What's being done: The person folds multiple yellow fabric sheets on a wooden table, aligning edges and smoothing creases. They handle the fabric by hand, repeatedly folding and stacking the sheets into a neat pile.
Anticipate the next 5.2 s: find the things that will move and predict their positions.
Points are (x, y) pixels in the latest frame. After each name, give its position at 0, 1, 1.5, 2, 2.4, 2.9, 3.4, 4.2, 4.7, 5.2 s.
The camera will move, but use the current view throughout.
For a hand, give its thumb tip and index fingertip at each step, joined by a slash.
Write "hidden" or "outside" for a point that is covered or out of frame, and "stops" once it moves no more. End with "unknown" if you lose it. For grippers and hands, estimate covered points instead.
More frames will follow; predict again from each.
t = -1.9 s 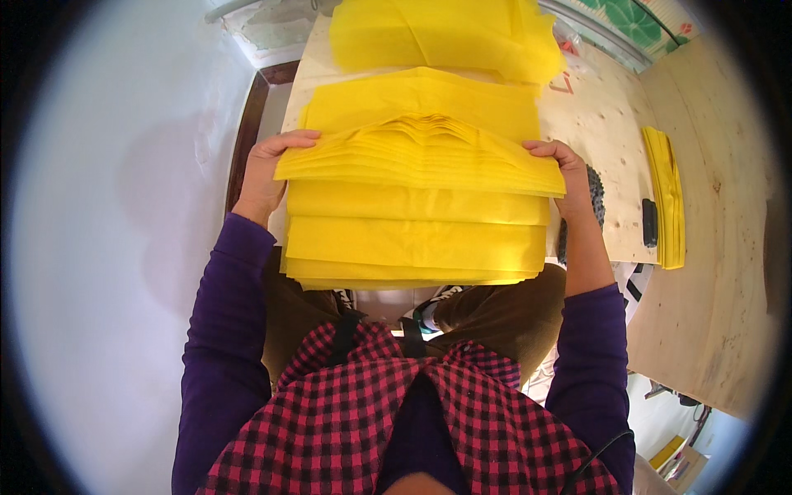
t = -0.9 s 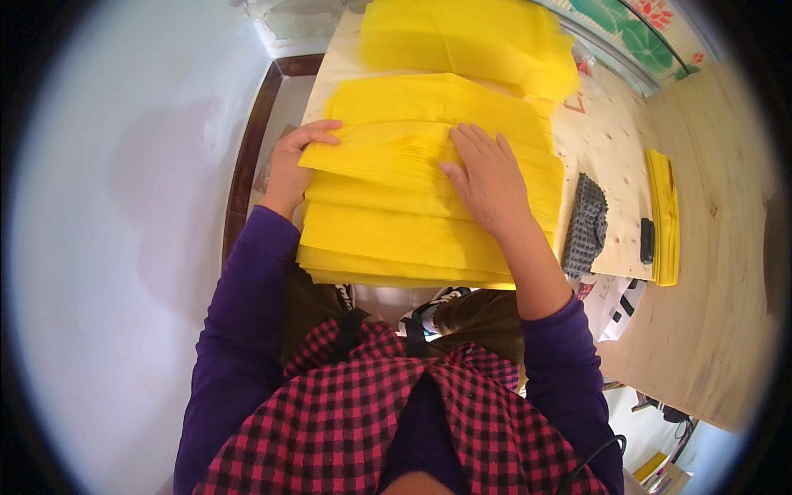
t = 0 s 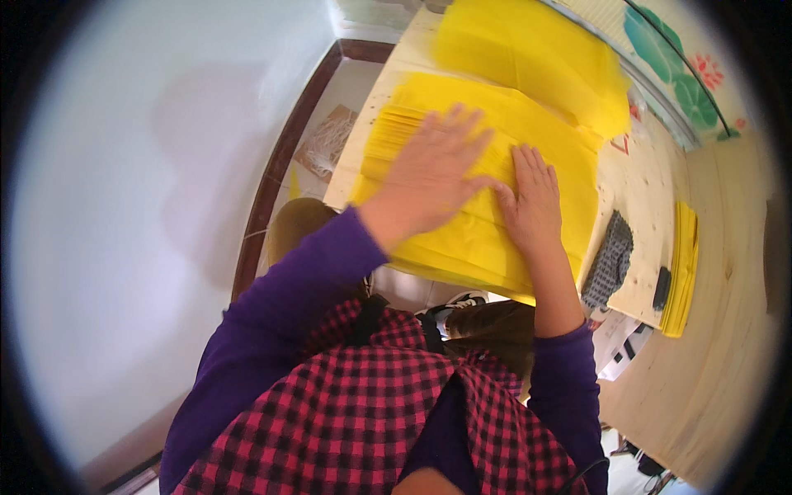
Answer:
folded yellow fabric bundle: (476, 167) (488, 167) (497, 173) (490, 170) (493, 170) (496, 173) (485, 168) (494, 168) stops
left hand: (484, 177)/(487, 130) (473, 181)/(476, 141) (472, 183)/(475, 142) (470, 185)/(472, 143) (475, 186)/(474, 146) (478, 188)/(474, 147) (531, 179)/(517, 140) (443, 148)/(422, 108) (430, 139)/(403, 106) (524, 174)/(514, 134)
right hand: (498, 183)/(519, 148) (459, 180)/(500, 149) unknown

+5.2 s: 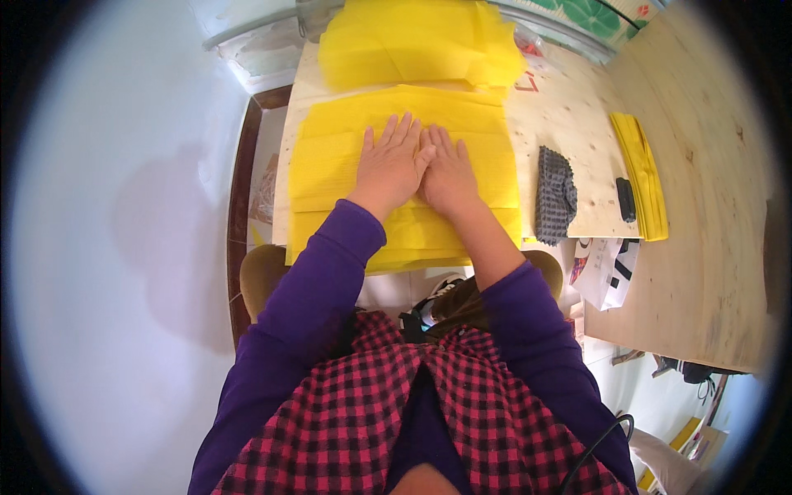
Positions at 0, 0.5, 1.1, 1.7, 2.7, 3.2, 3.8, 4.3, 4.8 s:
folded yellow fabric bundle: (403, 158) (400, 163) (400, 165) (413, 157) (558, 198) (657, 172) (633, 181) (634, 182) (643, 182)
left hand: (430, 153)/(411, 122) (327, 160)/(301, 140) (297, 180)/(269, 159) (360, 218)/(381, 213) (521, 146)/(528, 134) (658, 120)/(658, 117) (629, 131)/(627, 126) (625, 129)/(621, 124) (615, 96)/(608, 84)
right hand: (408, 164)/(428, 131) (465, 163)/(489, 138) (466, 142)/(467, 128) (481, 129)/(485, 124) (623, 256)/(618, 253) (682, 218)/(680, 217) (666, 211)/(665, 206) (664, 207)/(665, 200) (646, 176)/(653, 170)

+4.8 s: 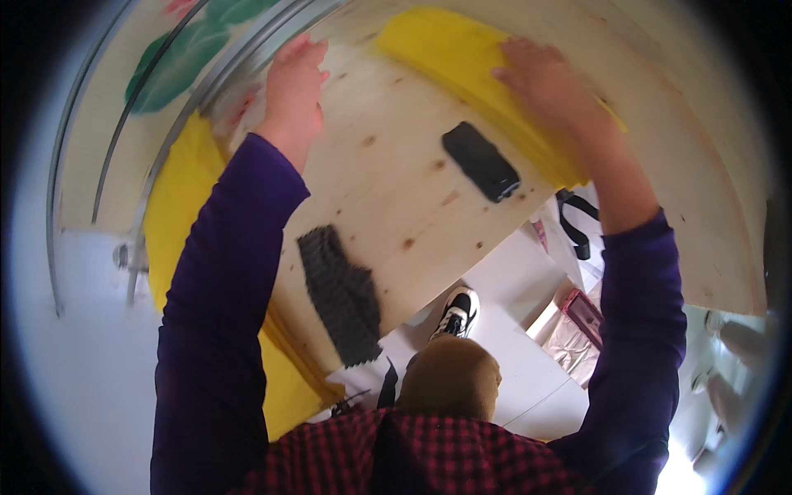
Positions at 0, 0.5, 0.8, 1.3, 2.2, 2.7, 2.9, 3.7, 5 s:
folded yellow fabric bundle: (514, 77) (500, 63) stops
stack of flat yellow fabric sheets: (287, 377) (287, 377) (287, 377) (287, 377) (242, 366) (246, 356) (246, 363) (237, 369) (218, 395)
grey knitted cloth: (340, 295) (339, 296) (351, 274) (315, 303) stops
left hand: (320, 46)/(311, 39) (139, 350)/(131, 326) (191, 430)/(181, 418) (226, 410)/(210, 398) (221, 380)/(204, 368) (209, 366)/(199, 359) (221, 389)/(210, 380) (235, 382)/(220, 363) (229, 404)/(218, 391)
right hand: (497, 74)/(507, 46) (350, 301)/(329, 272) (344, 243)/(354, 236) (301, 296)/(302, 271) (279, 298)/(278, 261) (287, 280)/(286, 244) (285, 280)/(287, 245) (275, 347)/(261, 316) (246, 387)/(244, 383)

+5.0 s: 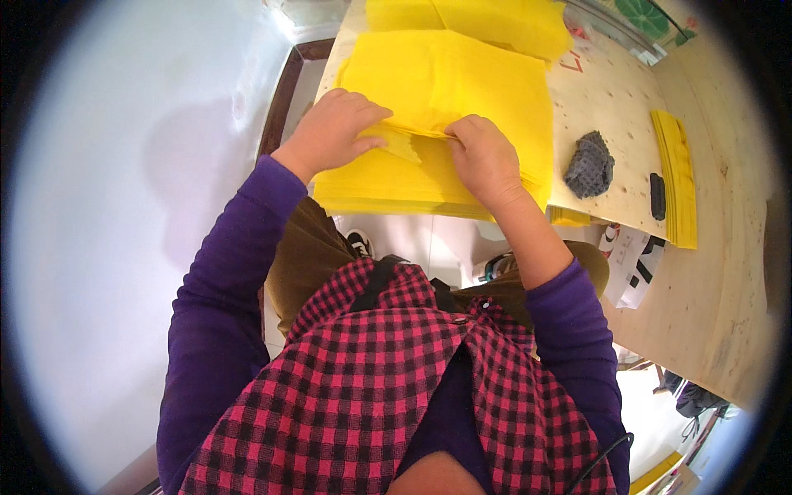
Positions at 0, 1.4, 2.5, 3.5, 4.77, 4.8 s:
stack of flat yellow fabric sheets: (439, 114) (434, 120) (438, 126) (435, 129) (448, 126) (447, 125)
left hand: (375, 136)/(386, 113) (345, 162)/(355, 156) (346, 182)/(362, 161) (338, 83)/(337, 80) (429, 136)/(437, 99) (428, 135)/(437, 98)
right hand: (454, 140)/(454, 136) (442, 171)/(450, 162) (544, 108)/(563, 103) (534, 110)/(544, 102) (552, 152)/(555, 145) (551, 153)/(553, 146)

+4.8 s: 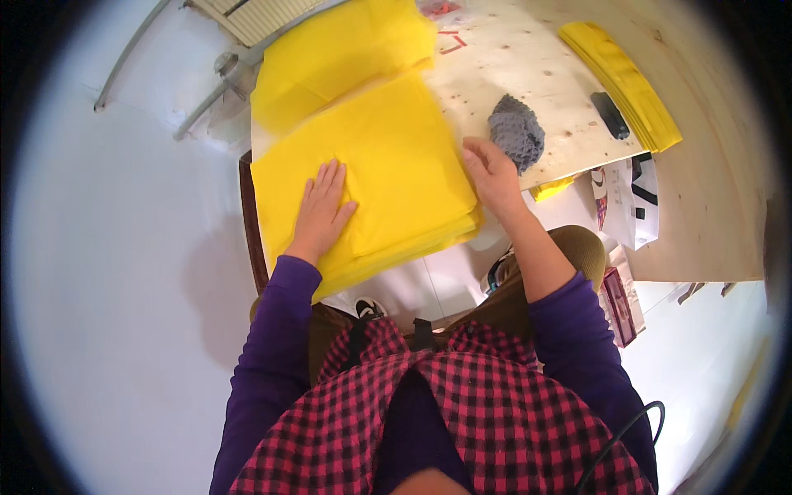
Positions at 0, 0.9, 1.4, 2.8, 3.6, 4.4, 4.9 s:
left hand: (351, 203)/(341, 166) (266, 319)/(274, 329) (265, 314)/(270, 323) (252, 313)/(265, 323) (246, 307)/(252, 297) (257, 225)/(253, 217) (271, 224)/(265, 209)
right hand: (464, 152)/(467, 141) (468, 147)/(472, 159) (465, 139)/(471, 160) (493, 133)/(488, 148) (504, 111)/(512, 116) (442, 137)/(445, 128) (432, 139)/(438, 124)

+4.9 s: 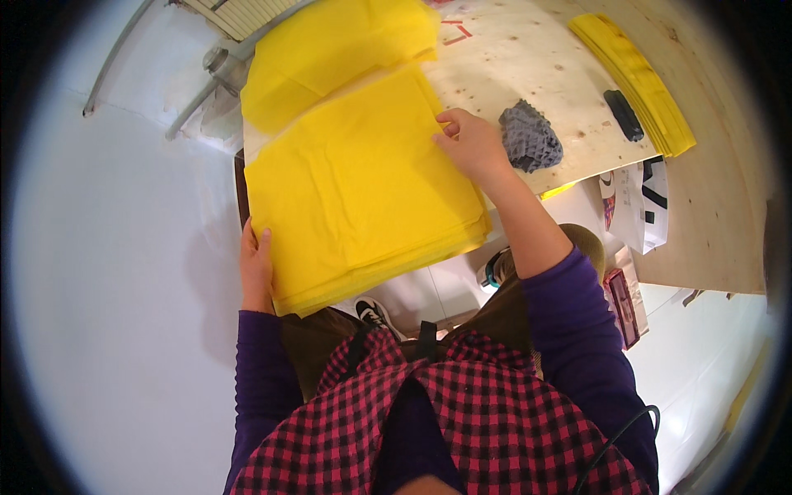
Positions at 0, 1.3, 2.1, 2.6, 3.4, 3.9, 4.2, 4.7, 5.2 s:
grey knitted cloth: (530, 136) (530, 136) (530, 136) (530, 136) (530, 136) (512, 135) stops
left hand: (265, 229)/(259, 212) (257, 229)/(261, 217) (246, 225)/(261, 229) (250, 205)/(266, 211) (254, 201)/(269, 201) (234, 214)/(243, 216) (255, 200)/(244, 178) (338, 192)/(328, 158) (338, 194)/(327, 158)
right hand: (436, 138)/(442, 121) (421, 128)/(442, 109) (443, 135)/(460, 126) (419, 153)/(438, 146) (412, 136)/(424, 123) (508, 134)/(512, 110) (512, 129)/(517, 117) (502, 145)/(504, 116) (513, 128)/(506, 104)

